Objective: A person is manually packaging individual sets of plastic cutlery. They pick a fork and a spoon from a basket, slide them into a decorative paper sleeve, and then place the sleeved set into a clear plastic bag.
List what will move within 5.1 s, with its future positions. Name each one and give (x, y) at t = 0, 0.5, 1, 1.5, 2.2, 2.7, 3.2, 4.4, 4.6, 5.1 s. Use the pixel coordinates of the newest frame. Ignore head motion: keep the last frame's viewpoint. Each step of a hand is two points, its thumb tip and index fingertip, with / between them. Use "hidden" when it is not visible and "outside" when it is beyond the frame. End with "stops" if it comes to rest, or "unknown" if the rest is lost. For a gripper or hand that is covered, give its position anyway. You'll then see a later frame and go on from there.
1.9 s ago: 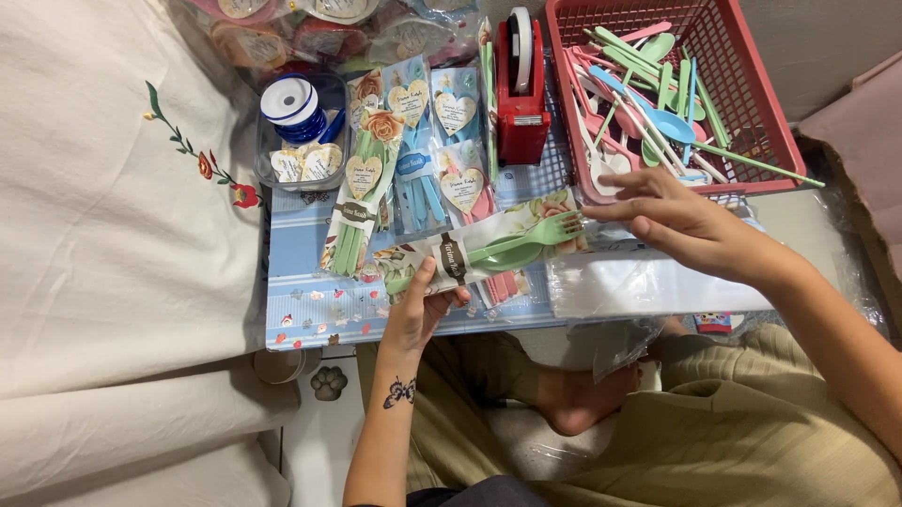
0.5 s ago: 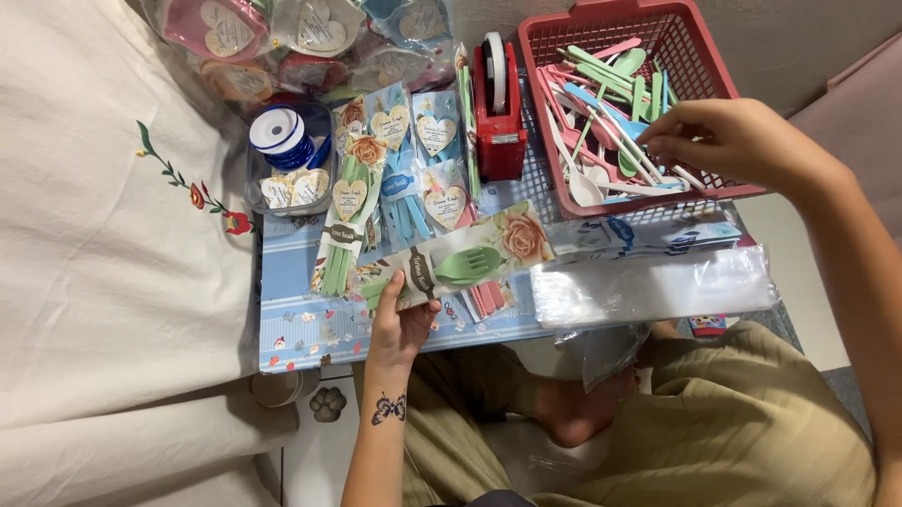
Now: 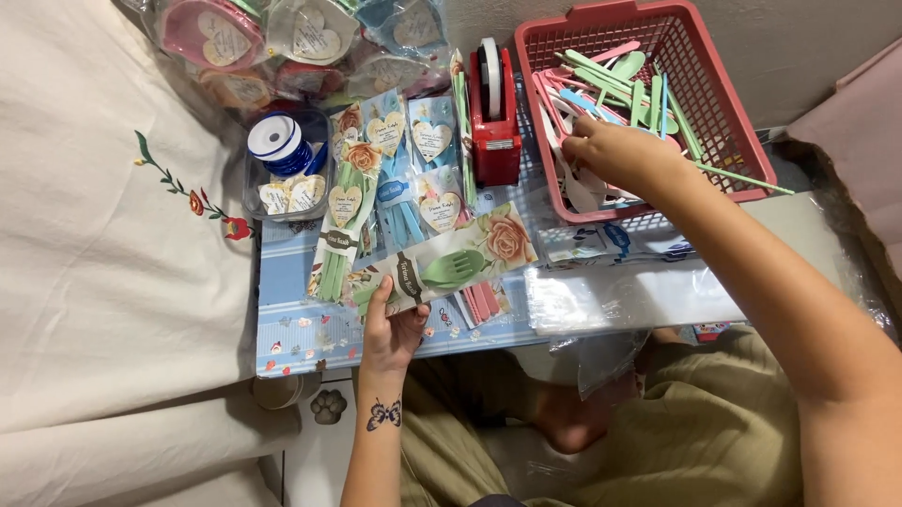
green chopstick: hidden hidden (672, 101) (737, 85) (721, 160) (725, 143) (700, 82) (625, 132) (614, 139) (629, 132)
green chopstick: (733, 176) (733, 176) (733, 176) (733, 176) (726, 171) (725, 152) (722, 84) (639, 137) (628, 145) (639, 142)
right hand: (586, 167)/(573, 157) (616, 145)/(590, 130) (664, 106)/(653, 100) (761, 93)/(752, 87) (708, 179)/(720, 145) (719, 149)/(725, 156) (697, 97)/(679, 93) (616, 158)/(600, 147) (606, 163)/(594, 153) (611, 162)/(615, 159)

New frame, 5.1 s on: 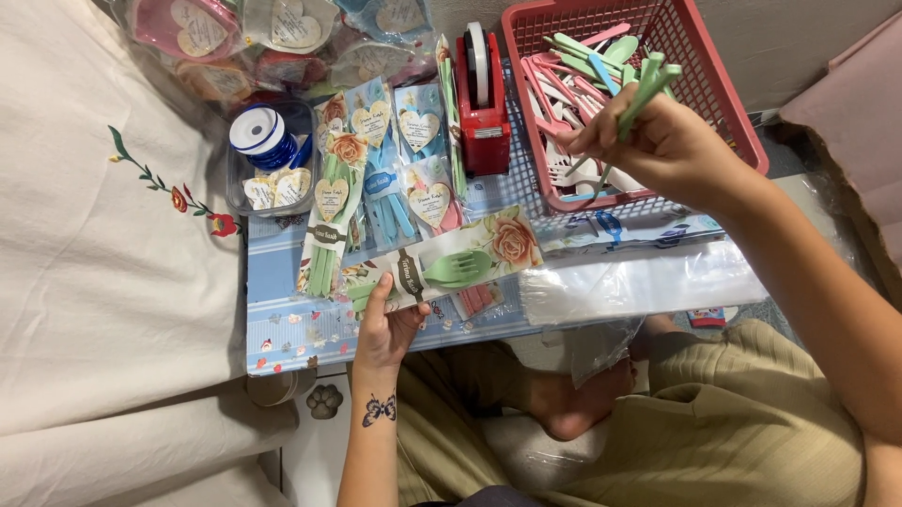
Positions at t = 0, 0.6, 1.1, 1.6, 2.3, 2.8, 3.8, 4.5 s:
green chopstick: (617, 120) (637, 143) (658, 123) (632, 133) (659, 194) (671, 105) (675, 121) (684, 174)
green chopstick: (627, 130) (652, 143) (687, 119) (654, 133) (684, 197) (686, 111) (683, 123) (684, 182)
right hand: (600, 151)/(604, 148) (611, 166)/(615, 171) (629, 153)/(631, 154) (609, 169)/(609, 167) (659, 224)/(629, 231) (658, 121)/(635, 126) (666, 129)/(665, 134) (691, 192)/(690, 170)

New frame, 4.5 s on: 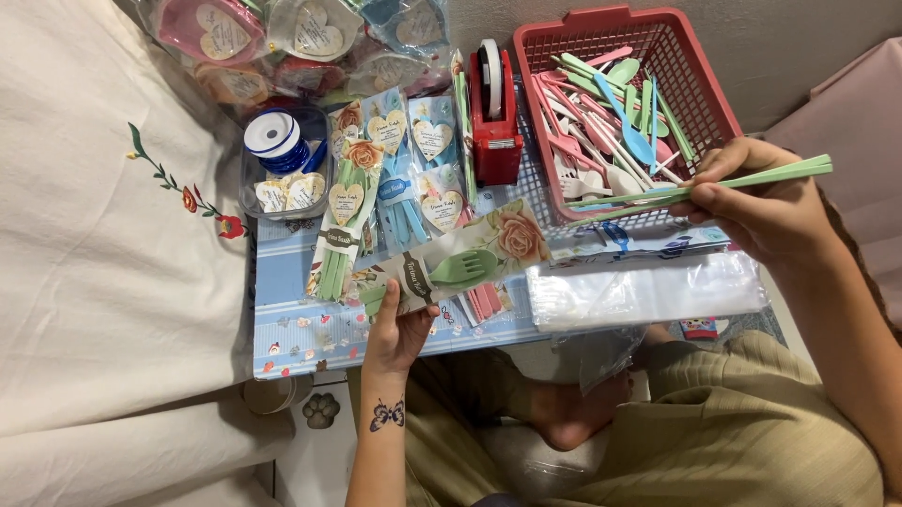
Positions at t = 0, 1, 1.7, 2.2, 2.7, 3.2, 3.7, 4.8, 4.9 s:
clear bag with floral cutlery sleeve: (451, 261) (469, 264) (475, 274) (481, 282) (475, 277) (476, 279) (473, 275) (409, 360) (363, 388)
green plastic fork: (433, 277) (454, 282) (466, 288) (475, 297) (466, 291) (467, 292) (458, 290) (396, 374) (348, 405)
green chopstick: (698, 184) (558, 227) (530, 253) (513, 271) (495, 266) (487, 268) (481, 265) (391, 351) (343, 382)
green chopstick: (700, 192) (561, 231) (533, 257) (516, 275) (498, 270) (490, 272) (483, 270) (392, 357) (344, 387)
left hand: (394, 281)/(420, 264) (419, 282)/(460, 291) (433, 291)/(484, 317) (445, 296)/(480, 317) (434, 289)/(472, 279) (435, 292)/(447, 338) (424, 287)/(460, 296) (351, 373)/(384, 364) (304, 407)/(353, 388)
right hand: (703, 202)/(703, 181) (623, 184)/(593, 200) (624, 245)/(614, 233) (624, 262)/(605, 267) (618, 254)/(587, 249) (617, 255)/(604, 255) (591, 258)/(568, 210) (551, 286)/(543, 296) (503, 245)/(500, 247)

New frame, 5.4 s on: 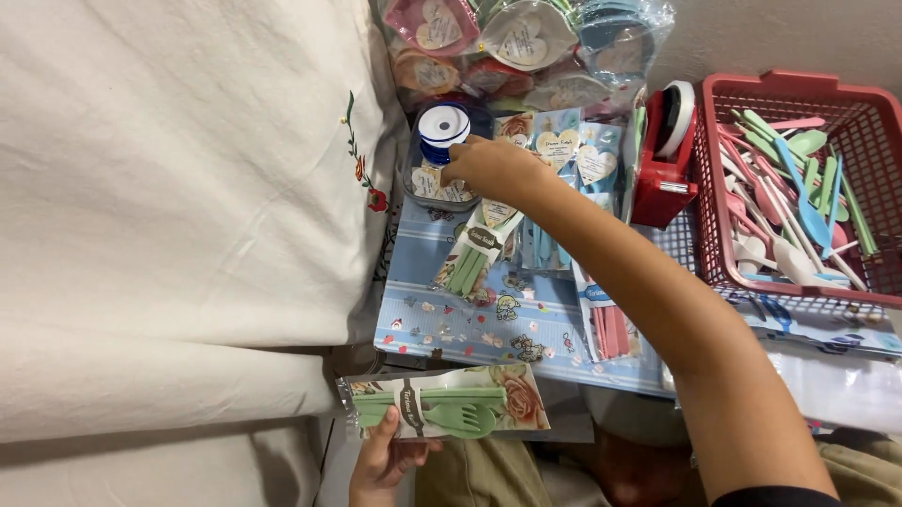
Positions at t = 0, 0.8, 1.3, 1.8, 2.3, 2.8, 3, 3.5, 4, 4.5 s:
clear bag with floral cutlery sleeve: (448, 403) (458, 400) (505, 329) (571, 282) (595, 293) (607, 294) (614, 300) (623, 303) stops
green plastic fork: (427, 415) (436, 410) (494, 339) (561, 292) (584, 303) (591, 305) (599, 309) (602, 311) stops
green chopstick: (430, 393) (439, 389) (490, 318) (561, 274) (584, 284) (592, 287) (597, 290) (602, 292) (602, 298) (606, 300)
green chopstick: (430, 399) (439, 394) (491, 324) (561, 280) (585, 290) (592, 293) (598, 297) (603, 299) (603, 304) (606, 306)
heart-shaped paper tag: hidden (459, 185) (656, 250) (772, 291) (733, 306) (731, 316) (717, 319) (728, 317) (714, 317) (713, 321)
left hand: (394, 409)/(428, 408) (405, 402)/(438, 411) (457, 338)/(474, 365) (533, 299)/(551, 301) (561, 301)/(582, 315) (557, 315)/(570, 332) (555, 320)/(566, 336) (566, 327)/(570, 343) (587, 334)/(587, 351) (606, 328)/(600, 353)
right hand: (481, 178)/(445, 182) (475, 184)/(463, 190) (664, 242)/(654, 238) (792, 313)/(792, 257) (757, 315)/(740, 293) (786, 299)/(745, 306) (764, 333)/(736, 308) (763, 334)/(736, 309) (759, 335)/(735, 312) (747, 336)/(724, 324)

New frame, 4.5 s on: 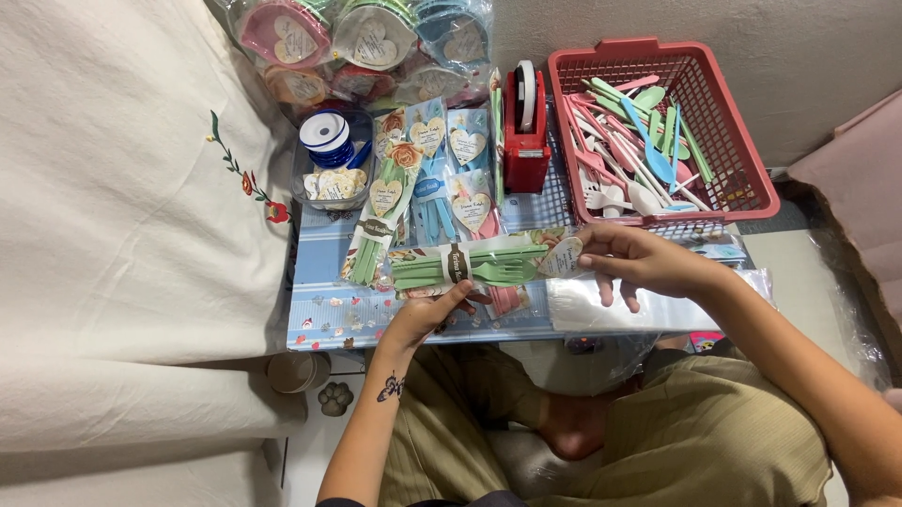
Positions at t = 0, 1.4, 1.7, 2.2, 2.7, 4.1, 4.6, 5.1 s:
clear bag with floral cutlery sleeve: (483, 262) (483, 263) (482, 262) (478, 259) (470, 253) (480, 253) (509, 371) (513, 362)
green plastic fork: (472, 272) (474, 272) (473, 271) (470, 268) (464, 263) (466, 263) (504, 382) (507, 376)
heart-shaped paper tag: (562, 255) (559, 259) (560, 257) (544, 245) (525, 240) (511, 252) (521, 362) (526, 339)
left hand: (470, 280)/(477, 306) (466, 287)/(473, 303) (461, 290)/(470, 307) (472, 282)/(488, 300) (469, 271)/(495, 284) (450, 290)/(465, 307) (440, 373)/(450, 318) (485, 367)/(475, 374)
right hand: (589, 261)/(572, 256) (582, 270)/(569, 265) (583, 265)/(572, 262) (571, 251)/(566, 243) (552, 243)/(549, 238) (570, 245)/(542, 248) (559, 326)/(539, 336) (569, 287)/(563, 285)

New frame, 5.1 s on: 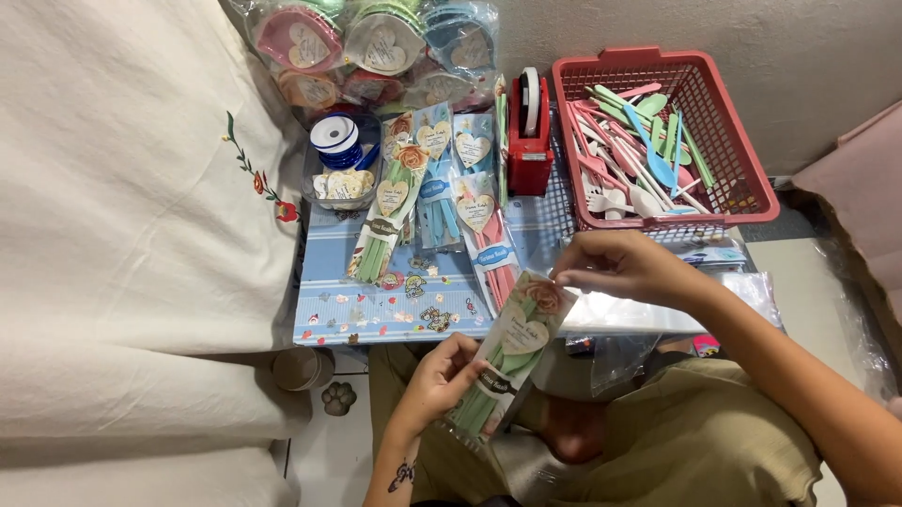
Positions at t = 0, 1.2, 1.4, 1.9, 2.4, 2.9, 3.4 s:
clear bag with floral cutlery sleeve: (512, 356) (529, 376) (554, 342) (603, 239) (572, 236) (565, 273) (555, 285)
green plastic fork: (506, 370) (528, 391) (549, 359) hidden hidden hidden hidden
heart-shaped paper tag: (524, 334) (532, 355) (557, 317) hidden hidden hidden hidden
left hand: (484, 362)/(474, 369) (530, 383)/(528, 353) (532, 393)/(533, 373) (493, 370)/(502, 374) (499, 310)/(509, 304) (537, 308)/(510, 254) (547, 344)/(549, 347)
right hand: (566, 283)/(562, 281) (567, 302)/(567, 302) (608, 261)/(605, 266) (686, 236)/(678, 238) (666, 226)/(649, 222) (610, 280)/(613, 285) (599, 343)/(600, 346)

